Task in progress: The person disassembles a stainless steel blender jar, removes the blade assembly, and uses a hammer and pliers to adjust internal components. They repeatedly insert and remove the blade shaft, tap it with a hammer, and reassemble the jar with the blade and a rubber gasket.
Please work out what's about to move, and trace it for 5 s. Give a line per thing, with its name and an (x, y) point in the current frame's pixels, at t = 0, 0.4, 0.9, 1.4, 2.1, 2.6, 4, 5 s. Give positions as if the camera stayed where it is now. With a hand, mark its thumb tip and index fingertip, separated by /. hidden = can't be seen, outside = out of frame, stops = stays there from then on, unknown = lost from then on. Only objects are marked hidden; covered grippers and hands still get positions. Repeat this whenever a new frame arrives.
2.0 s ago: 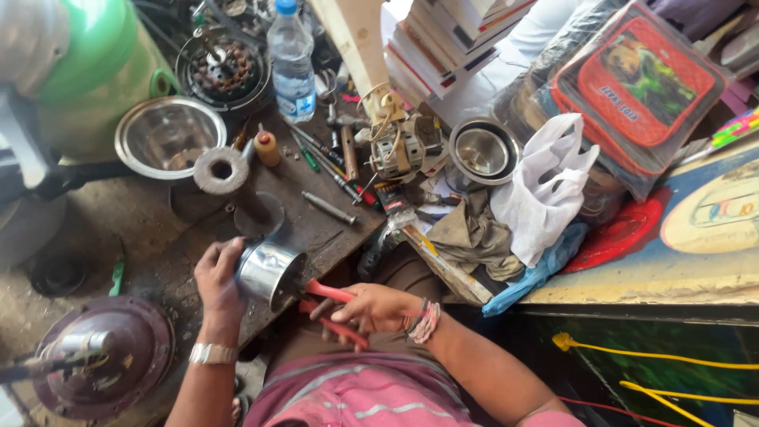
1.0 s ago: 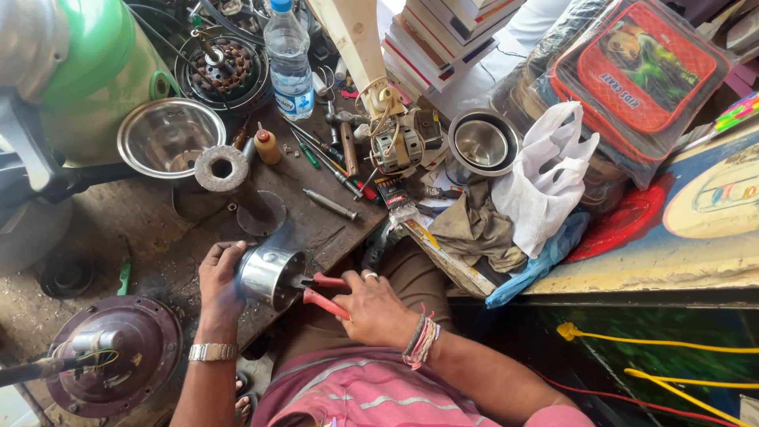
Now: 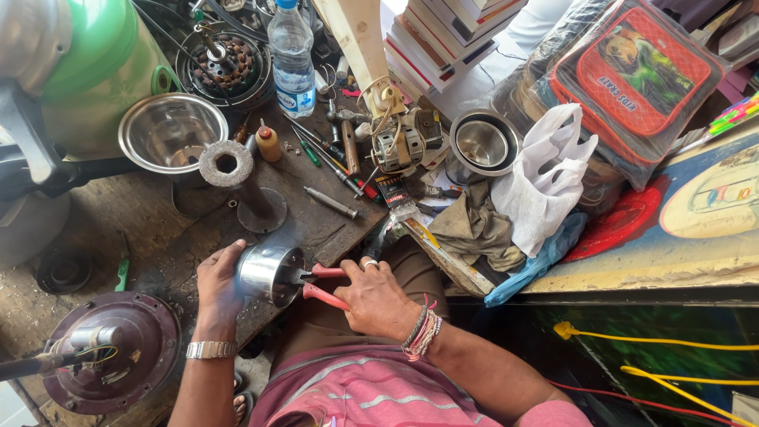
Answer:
small stainless steel blender jar: (269, 273) (270, 272) (272, 268) (274, 270) (233, 260) (241, 253) (291, 246) (273, 249)
red-handled pliers: (319, 283) (319, 284) (320, 281) (321, 285) (317, 218) (286, 267) (265, 267) (265, 267)
metal blender blade assembly: hidden hidden hidden hidden (233, 266) (238, 259) hidden (309, 220)
left hand: (238, 243)/(241, 250) (240, 242)/(240, 250) (240, 240)/(244, 250) (239, 239)/(244, 247) (202, 248)/(223, 237) (204, 241)/(227, 230) (267, 231)/(286, 229) (243, 242)/(263, 233)
right hand: (347, 308)/(344, 303) (348, 309)/(346, 303) (350, 306)/(344, 298) (350, 306)/(346, 300) (359, 241)/(344, 218) (319, 279)/(306, 268) (291, 258)/(295, 239) (328, 222)/(337, 204)

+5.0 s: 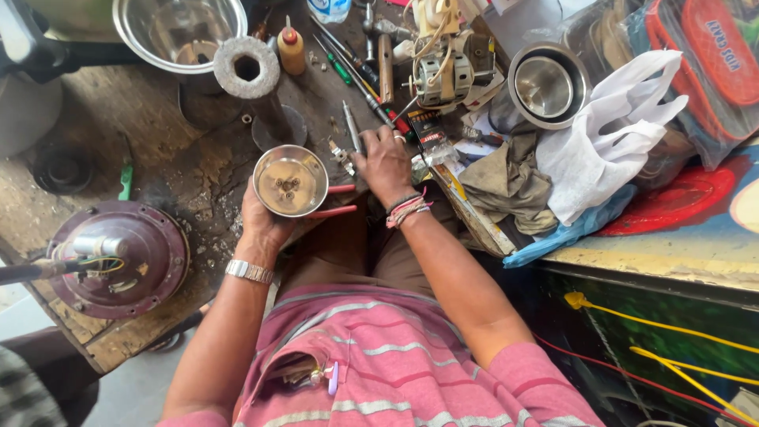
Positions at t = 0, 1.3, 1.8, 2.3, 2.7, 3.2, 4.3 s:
small stainless steel blender jar: (291, 181) (299, 188) (298, 184) (311, 167) (342, 170) (345, 178) (352, 148)
steel punch rod: (352, 127) (352, 127) (346, 123) (384, 131) (413, 167) (384, 177) (391, 207)
left hand: (258, 170)/(280, 162) (260, 167)/(287, 165) (259, 165)/(286, 162) (270, 153)/(305, 144) (310, 142)/(340, 141) (303, 142)/(334, 137) (341, 181)/(310, 132)
right hand: (352, 159)/(364, 140) (333, 180)/(328, 166) (355, 144)/(363, 131) (384, 146)/(382, 136) (408, 170)/(413, 150) (379, 179)/(374, 163) (398, 157)/(378, 177)

